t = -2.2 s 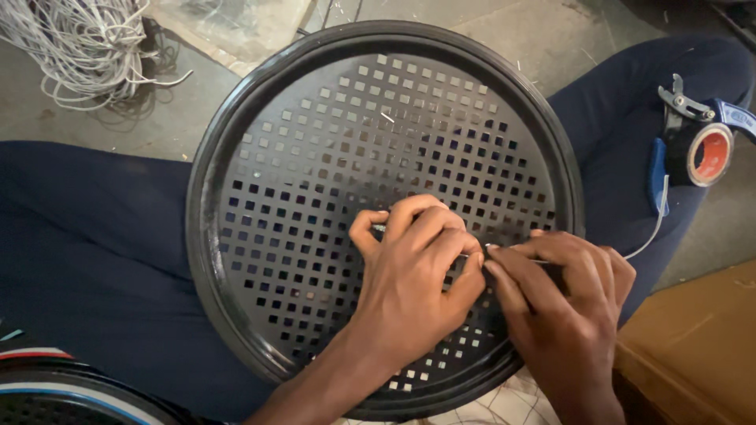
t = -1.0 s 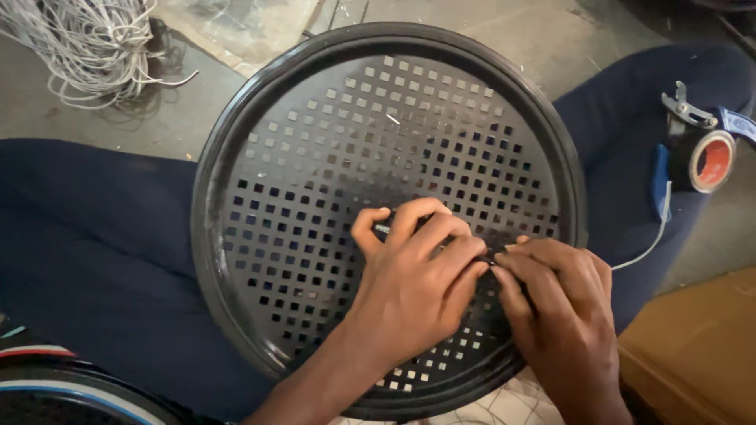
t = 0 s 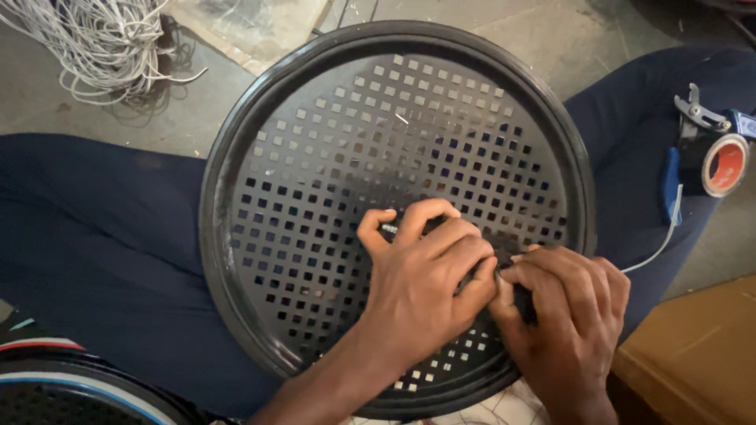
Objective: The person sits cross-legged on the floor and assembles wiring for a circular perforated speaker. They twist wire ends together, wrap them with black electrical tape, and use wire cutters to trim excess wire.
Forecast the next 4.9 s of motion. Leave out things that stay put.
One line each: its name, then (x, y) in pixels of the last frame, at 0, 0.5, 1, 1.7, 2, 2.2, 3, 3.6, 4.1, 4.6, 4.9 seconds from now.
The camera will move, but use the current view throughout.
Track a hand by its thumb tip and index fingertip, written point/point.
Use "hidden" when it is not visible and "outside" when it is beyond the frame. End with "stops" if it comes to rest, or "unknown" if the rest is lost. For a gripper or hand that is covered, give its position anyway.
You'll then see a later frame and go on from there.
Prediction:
white wire with connector: (496, 264) (496, 263) (496, 265) (492, 262) (496, 261) (503, 271) (506, 263) (513, 301) (513, 272) (419, 247) (419, 246)
left hand: (490, 262)/(483, 259) (491, 268)/(486, 256) (485, 269)/(487, 260) (482, 264)/(484, 260) (475, 267)/(487, 256) (472, 269)/(487, 251) (485, 276)/(499, 264) (495, 313)/(498, 302) (486, 270)/(472, 281) (497, 262)/(481, 272) (492, 284)/(482, 283)
right hand: (500, 275)/(516, 268) (506, 273)/(517, 263) (511, 278)/(543, 238) (506, 270)/(506, 258) (526, 263)/(524, 249) (565, 266)/(567, 251) (560, 293)/(573, 283) (534, 174)/(546, 150) (311, 20)/(306, 18) (335, 46)/(335, 26) (369, 5)/outside

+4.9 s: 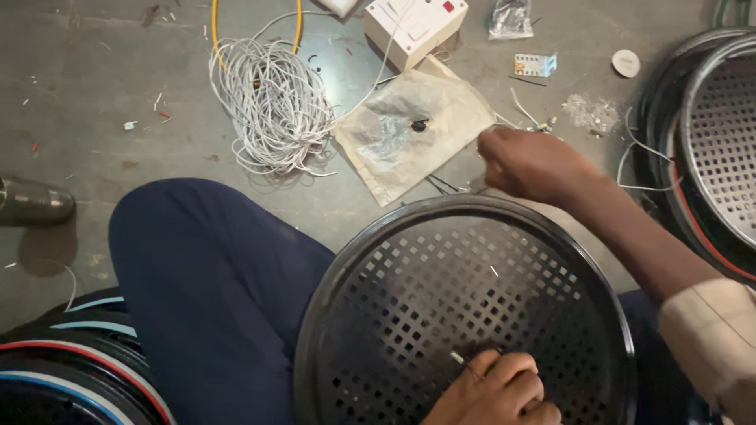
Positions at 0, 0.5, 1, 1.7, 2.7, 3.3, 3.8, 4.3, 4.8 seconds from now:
round black perforated speaker grille: (465, 354) (465, 354) (465, 354) (463, 328) (474, 342) (496, 344) (509, 340) (484, 331) (484, 332)
white wire with connector: (461, 360) (544, 390) (560, 415) (560, 415) outside outside stops
black cable tie: hidden hidden (631, 414) outside outside outside outside outside outside
left hand: outside/(533, 420) (524, 396)/(567, 375) (425, 268)/(387, 233) (489, 192)/(458, 171) outside (369, 345)/(340, 302) (373, 287)/(356, 246) outside (349, 404)/(336, 384)
right hand: (490, 168)/(496, 155) outside/(739, 255) (622, 407)/(620, 395) outside outside outside/(527, 424) (526, 423)/(530, 420) outside/(545, 424) outside

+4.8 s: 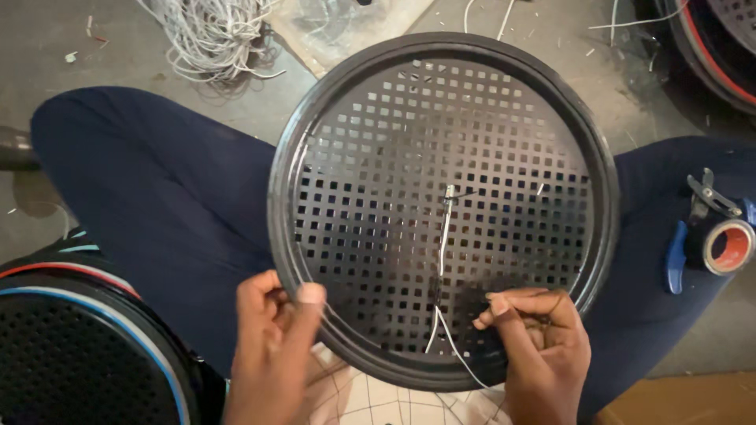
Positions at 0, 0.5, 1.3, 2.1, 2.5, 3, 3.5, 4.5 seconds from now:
black cable tie: (520, 315) (515, 316) (511, 298) (502, 301) (500, 305) (475, 301) (455, 299) (450, 287)
left hand: (303, 286)/(296, 275) (327, 278)/(367, 276) (335, 277)/(385, 279) (336, 274)/(378, 273) (337, 276)/(383, 273) (323, 282)/(363, 272) (391, 308)/(380, 268) (437, 303)/(440, 280)
right hand: (503, 302)/(508, 303) (500, 307)/(504, 309) (492, 300)/(500, 289) (496, 301)/(500, 298) (502, 303)/(506, 297) (488, 309)/(489, 304) (465, 315)/(469, 300) (462, 300)/(467, 284)

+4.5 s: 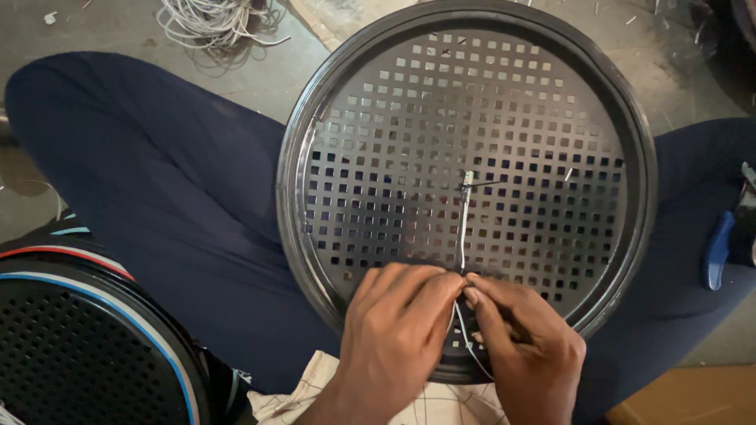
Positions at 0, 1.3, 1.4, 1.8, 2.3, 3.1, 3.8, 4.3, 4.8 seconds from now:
white wire with connector: (458, 295) (462, 295) (464, 294) (463, 296) (462, 268) (457, 290) stops
black cable tie: (464, 281) (472, 289) (474, 287) (472, 286) (477, 293) (465, 293) (470, 284) stops
left hand: (452, 299)/(456, 276) (455, 305)/(467, 274) (459, 305)/(468, 270) (459, 301)/(466, 268) (465, 308)/(479, 268) (462, 306)/(447, 293) (436, 279)/(438, 260) (455, 300)/(454, 256) (452, 303)/(459, 256)
right hand: (476, 294)/(482, 277) (479, 300)/(482, 292) (478, 300)/(481, 291) (478, 301)/(481, 289) (484, 301)/(484, 295) (501, 308)/(499, 301) (505, 299)/(504, 290) (500, 303)/(499, 294) (499, 300)/(498, 292)

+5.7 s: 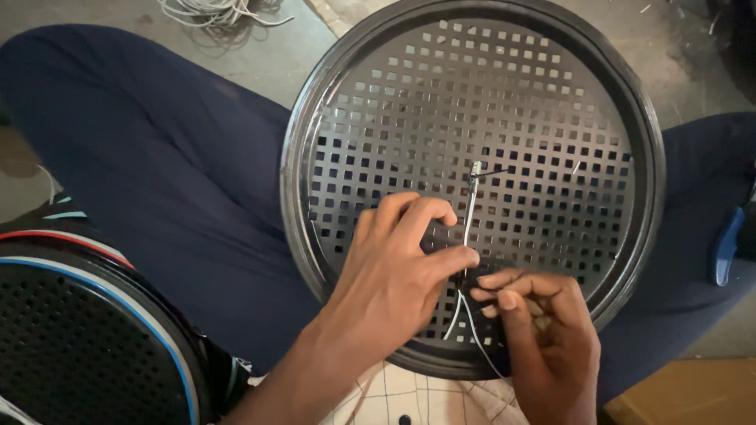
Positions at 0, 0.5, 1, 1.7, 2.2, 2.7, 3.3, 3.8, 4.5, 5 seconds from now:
white wire with connector: (459, 284) (461, 285) (461, 282) (459, 282) (450, 282) (455, 291) (459, 246) (461, 247) (460, 246) (472, 282)
black cable tie: (468, 283) (470, 277) (478, 278) (496, 282) stops
left hand: (446, 275)/(472, 259) (461, 267)/(472, 262) (454, 266)/(466, 268) (449, 266)/(460, 270) (450, 271)/(464, 261) (454, 285)/(463, 276) (454, 276)/(450, 271) (451, 275)/(450, 270) (446, 274)/(448, 269) (418, 240)/(432, 216)
right hand: (510, 297)/(508, 287) (504, 289)/(504, 280) (508, 272)/(504, 271) (458, 319)/(481, 310) (451, 334)/(455, 319) (618, 18)/(626, 15) (495, 0)/outside outside outside (687, 109)/(700, 84)

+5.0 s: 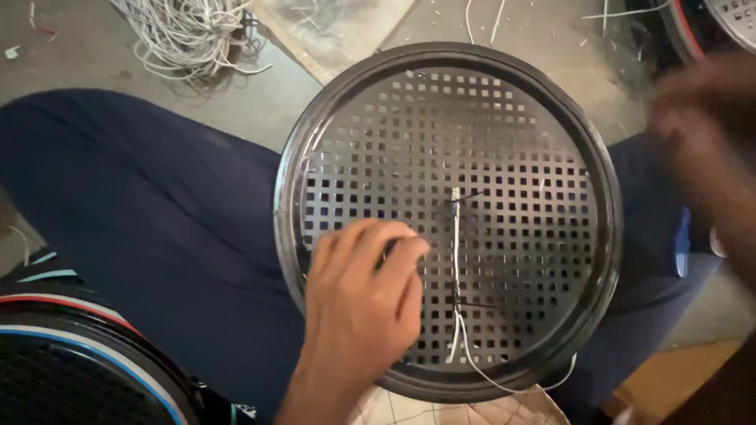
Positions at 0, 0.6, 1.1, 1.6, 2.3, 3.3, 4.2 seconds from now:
round black perforated speaker grille: (449, 222) (455, 213) (454, 209) (457, 207) stops
black cable tie: hidden (546, 347) (523, 353) (516, 354) (502, 351) (498, 352) (465, 353)
left hand: (409, 270)/(420, 247) (366, 339)/(300, 300) (418, 353)/(404, 335) (421, 353)/(413, 339) (420, 349)/(414, 342) (418, 349)/(408, 346) (436, 377)/(434, 342)
right hand: (626, 139)/(633, 118) (576, 366)/(576, 348) (575, 370)/(569, 351) (552, 360)/(579, 330) (544, 368)/(537, 351) (535, 365)/(531, 345) (490, 360)/(489, 343)

